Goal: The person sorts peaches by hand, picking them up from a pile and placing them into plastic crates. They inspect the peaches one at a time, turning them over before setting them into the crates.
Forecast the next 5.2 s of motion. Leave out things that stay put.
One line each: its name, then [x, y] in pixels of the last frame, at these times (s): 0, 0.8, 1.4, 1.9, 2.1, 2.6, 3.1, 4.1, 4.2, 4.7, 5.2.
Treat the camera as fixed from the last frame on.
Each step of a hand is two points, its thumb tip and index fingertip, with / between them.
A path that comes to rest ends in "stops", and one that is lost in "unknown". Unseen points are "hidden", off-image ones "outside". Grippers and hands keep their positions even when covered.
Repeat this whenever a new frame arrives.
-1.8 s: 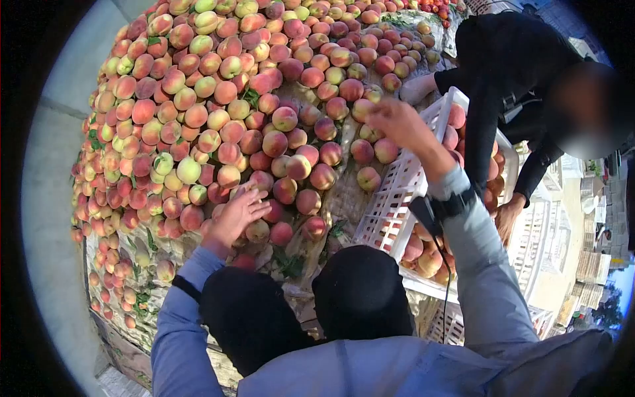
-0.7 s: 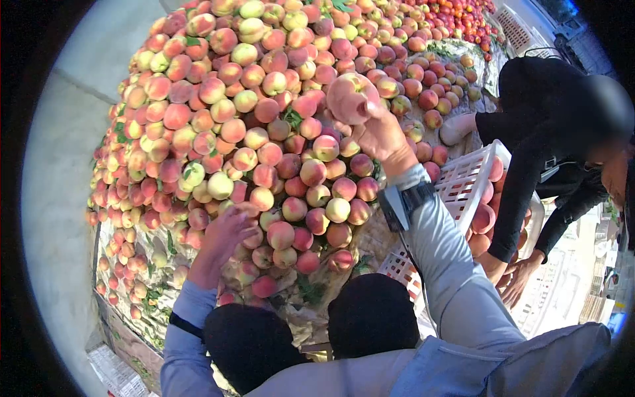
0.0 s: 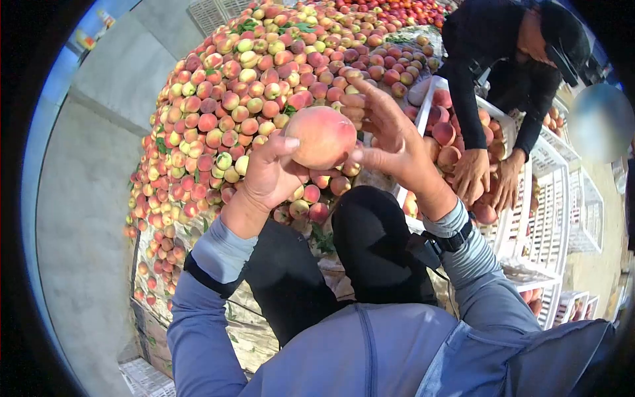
large pink peach: [319, 137] [462, 202] [452, 184] [457, 186] [453, 177] stops
large red-orange peach: [296, 101] [296, 101] [296, 101] [296, 101] [296, 101] [296, 101] [304, 94] [335, 112] [340, 121] [438, 189] [458, 198]
left hand: [295, 140]/[326, 113] [338, 189]/[340, 145] [295, 195]/[298, 181] [301, 197]/[303, 184] [298, 195]/[301, 184] [260, 178]/[261, 170] [304, 101]/[304, 93] [322, 88]/[341, 96] [329, 90]/[348, 102] [335, 146]/[335, 144] [272, 178]/[275, 176]
right hand: [352, 150]/[353, 85] [450, 217]/[462, 185] [447, 183]/[451, 181] [447, 197]/[451, 188] [444, 195]/[447, 187] [434, 210]/[436, 215] [431, 211]/[433, 212] [432, 210]/[433, 205] [426, 198]/[432, 181] [447, 189]/[436, 180] [466, 198]/[455, 192]

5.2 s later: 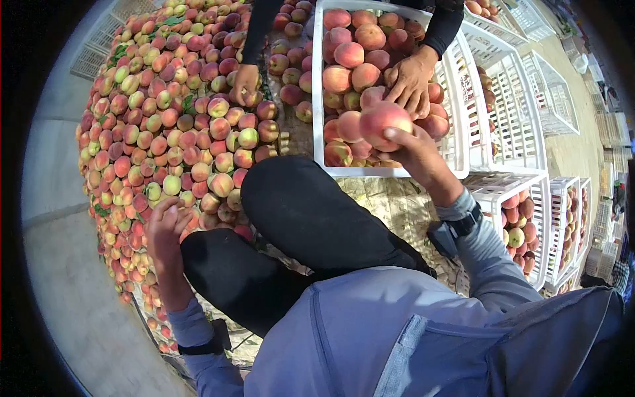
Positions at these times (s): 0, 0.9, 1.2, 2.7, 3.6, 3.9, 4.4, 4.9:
large red-orange peach: [385, 125] [300, 63] [264, 93] [350, 117] [344, 96] stops
orange-yellow peach: hidden hidden hidden [417, 149] [412, 150] [409, 149] [402, 144] [395, 143]
left hand: [170, 207]/[176, 199] [247, 134]/[227, 85] [251, 101]/[263, 77] [272, 143]/[253, 96] [197, 195]/[196, 182] stops
right hand: [390, 126]/[377, 120] [328, 39]/[293, 57] [339, 101]/[344, 85] [345, 121]/[344, 112] [412, 158]/[423, 143] [412, 150]/[422, 146] [399, 152]/[413, 139] [393, 147]/[402, 134]

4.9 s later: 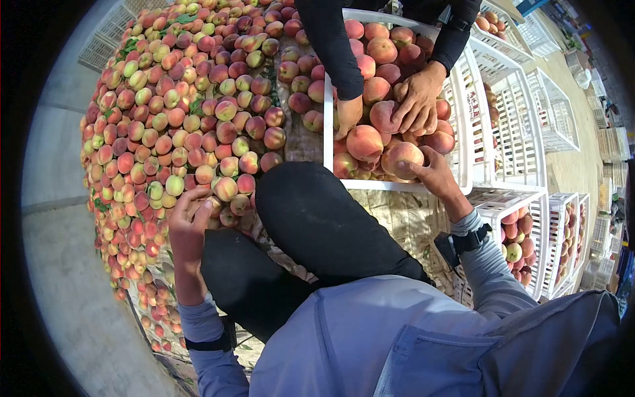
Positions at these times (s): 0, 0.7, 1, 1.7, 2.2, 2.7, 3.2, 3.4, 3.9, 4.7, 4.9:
orange-yellow peach: [405, 160] hidden hidden hidden [419, 167] [362, 146] [348, 145] [348, 146] hidden hidden hidden
small green-red peach: hidden [371, 139] [370, 152] [349, 99] [189, 212] hidden hidden hidden [213, 221] hidden hidden
dark red and green peach: hidden hidden hidden hidden hidden hidden hidden hidden [212, 138] [212, 138] [226, 128]
left hand: [207, 203]/[208, 191] [211, 202]/[211, 191] [211, 201]/[211, 190] [188, 177]/[210, 147] [176, 204]/[182, 200] [202, 261]/[204, 260] [209, 263]/[210, 263] [210, 261]/[210, 262] [212, 230]/[206, 228] [214, 148]/[209, 133] [231, 133]/[228, 120]
right hand: [402, 163]/[410, 150] [371, 156]/[386, 152] [376, 164]/[387, 147] [360, 102]/[355, 85] [416, 171]/[428, 159] [360, 161]/[364, 139] [355, 163]/[362, 136] [357, 160]/[357, 139] [359, 159]/[359, 149] [381, 163]/[382, 163] [383, 163]/[383, 163]

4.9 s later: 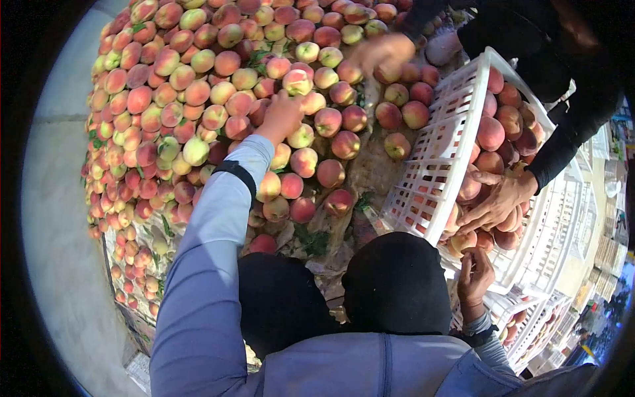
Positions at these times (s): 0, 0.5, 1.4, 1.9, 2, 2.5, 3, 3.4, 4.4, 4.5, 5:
dark red and green peach: [293, 107] [302, 149] [513, 271] [473, 248] [468, 251] [457, 249] [450, 245] [449, 244] [458, 251] stops
red and yellow creased peach: [298, 81] [298, 81] hidden hidden hidden hidden hidden [313, 104] [482, 224] [489, 231] [492, 248]
left hand: [298, 117]/[300, 99] [311, 168]/[303, 133] [334, 265]/[332, 229] [205, 248]/[204, 233] [206, 243]/[206, 235] [221, 229]/[222, 223] [255, 165]/[255, 158] [321, 128]/[326, 113] [479, 251]/[520, 217] [485, 255]/[523, 229] [498, 253]/[492, 241]
right hand: [470, 254]/[468, 253] [469, 255]/[470, 254] [496, 287]/[523, 257] [467, 264]/[482, 237] [464, 267]/[476, 238] [460, 267]/[464, 236] [457, 261]/[463, 237] [457, 263]/[466, 244] [472, 262]/[483, 232] [477, 264]/[484, 231] [491, 275]/[501, 234]

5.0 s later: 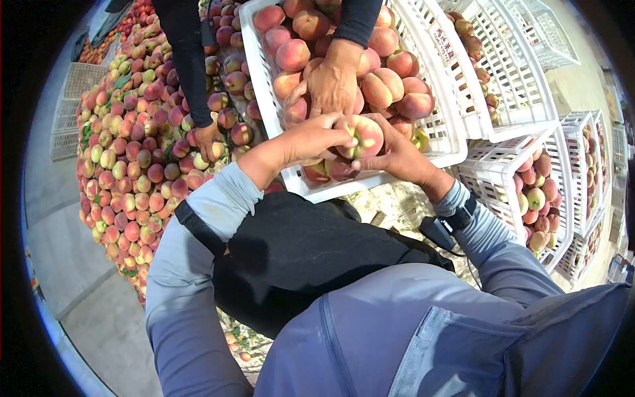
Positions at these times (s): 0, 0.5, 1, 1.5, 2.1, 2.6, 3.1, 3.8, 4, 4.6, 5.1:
left hand: [353, 139]/[356, 131] [344, 169]/[341, 121] [333, 176]/[334, 132] [332, 174]/[336, 131] [329, 173]/[336, 129] [326, 163]/[334, 126] [198, 213]/[197, 186] [216, 243]/[215, 220] [217, 247]/[217, 223] [211, 245]/[210, 226] [218, 163]/[215, 151]
right hand: [353, 167]/[353, 118] [367, 136]/[356, 123] [367, 158]/[358, 119] [365, 127]/[358, 134] [369, 143]/[366, 127] [369, 148]/[367, 120] [369, 145]/[369, 117] [381, 175]/[393, 169] [388, 174]/[393, 164] [376, 160]/[386, 160] [374, 159]/[385, 165]

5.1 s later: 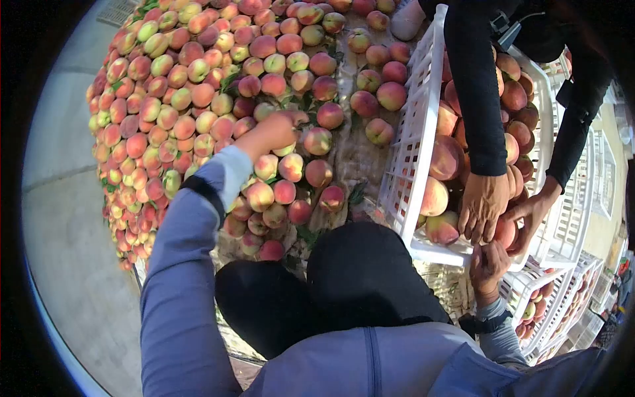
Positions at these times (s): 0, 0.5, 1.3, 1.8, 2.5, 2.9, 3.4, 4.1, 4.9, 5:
pale yellow-pink peach: [392, 95] [392, 95] [363, 98] [331, 103] [463, 261] [463, 246] [450, 239] [233, 186] [249, 131] [249, 131]
left hand: [301, 136]/[303, 119] [328, 123]/[328, 107] [398, 111]/[399, 93] [355, 112]/[345, 86] [514, 344]/[511, 268] [517, 304]/[502, 257] [505, 288]/[490, 250] [247, 207]/[230, 187] [304, 125]/[310, 105] [318, 120]/[322, 99]
right hand: [477, 244]/[485, 256] [476, 247]/[482, 248] [473, 248]/[482, 252] [476, 247]/[484, 252] [524, 263]/[519, 267] [518, 270]/[513, 272] [482, 299]/[494, 281] [487, 247]/[490, 244] [465, 257]/[471, 254] [463, 258]/[470, 254]

